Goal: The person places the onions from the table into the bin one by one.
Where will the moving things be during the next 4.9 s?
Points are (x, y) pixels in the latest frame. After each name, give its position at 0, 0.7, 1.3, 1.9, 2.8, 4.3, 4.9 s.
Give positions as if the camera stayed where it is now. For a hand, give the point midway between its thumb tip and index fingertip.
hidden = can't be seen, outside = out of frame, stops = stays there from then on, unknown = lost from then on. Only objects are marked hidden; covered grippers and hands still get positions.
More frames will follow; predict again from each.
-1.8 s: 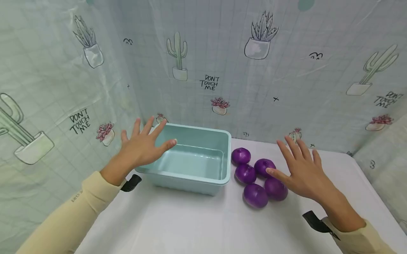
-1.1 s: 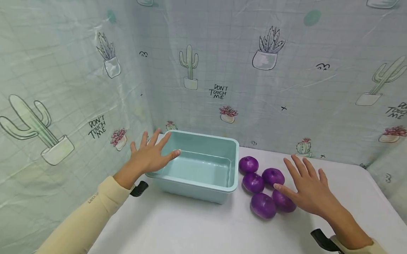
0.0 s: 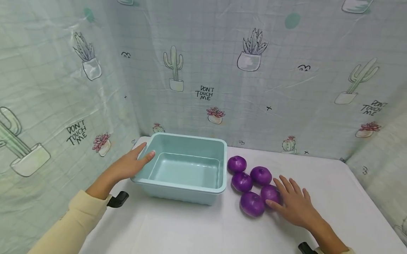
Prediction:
purple onion: (271, 195) (272, 196) (272, 196) (270, 197) (275, 192) (246, 179) (228, 172)
left hand: (147, 148) (141, 153) (142, 154) stops
right hand: (269, 191) (270, 196) (270, 197) (267, 198) (271, 195) (244, 182) (227, 176)

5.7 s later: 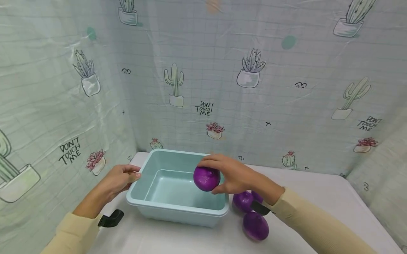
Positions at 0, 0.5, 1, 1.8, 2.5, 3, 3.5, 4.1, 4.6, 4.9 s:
purple onion: (207, 177) (192, 169) (178, 170) (168, 172) (165, 177) (165, 182) (168, 184) stops
right hand: (204, 181) (188, 173) (174, 173) (164, 173) (161, 179) (160, 181) (172, 168) (224, 174) (252, 203) (252, 219)

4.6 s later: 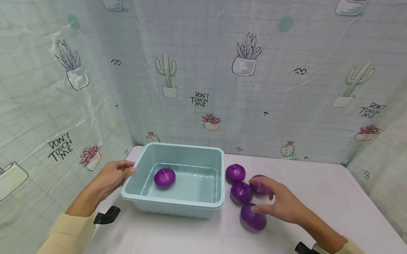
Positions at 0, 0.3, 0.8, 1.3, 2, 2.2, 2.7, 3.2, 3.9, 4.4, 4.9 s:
purple onion: (253, 217) (253, 217) (253, 218) (252, 221) (251, 217) (247, 213) (234, 208) (221, 197) (188, 179) (164, 171) (157, 170)
right hand: (249, 196) (249, 211) (246, 222) (246, 226) (245, 223) (243, 220) (231, 216) (218, 204) (186, 185) (162, 175) (154, 174)

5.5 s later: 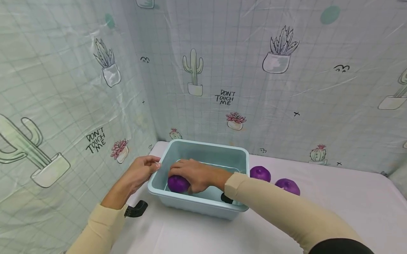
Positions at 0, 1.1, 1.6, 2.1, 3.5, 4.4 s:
purple onion: (179, 183) (184, 190) stops
purple onion: (287, 188) (287, 188) (287, 188) (293, 194) (288, 193) (246, 181)
right hand: (175, 186) (203, 168) (269, 173) (286, 191) (281, 193) (245, 182)

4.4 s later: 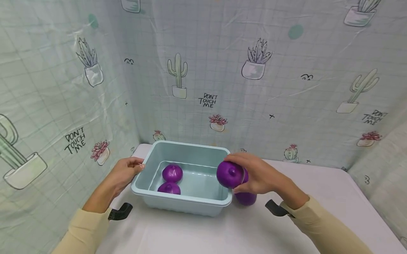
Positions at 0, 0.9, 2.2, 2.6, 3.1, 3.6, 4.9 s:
purple onion: (230, 174) (197, 156) (184, 163) (185, 168) (184, 171) (194, 181) (194, 181)
right hand: (227, 177) (198, 159) (184, 166) (185, 172) (186, 174) (186, 170) (244, 185)

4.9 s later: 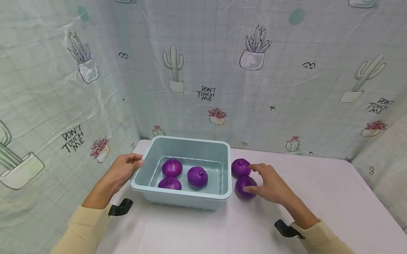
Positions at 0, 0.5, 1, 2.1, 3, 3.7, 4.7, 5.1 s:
purple onion: (245, 188) (246, 187) (246, 192) (237, 189) (199, 178) (193, 185) (192, 189) (194, 190)
right hand: (245, 179) (243, 188) (242, 192) (234, 190) (196, 180) (191, 189) (188, 191) (199, 166)

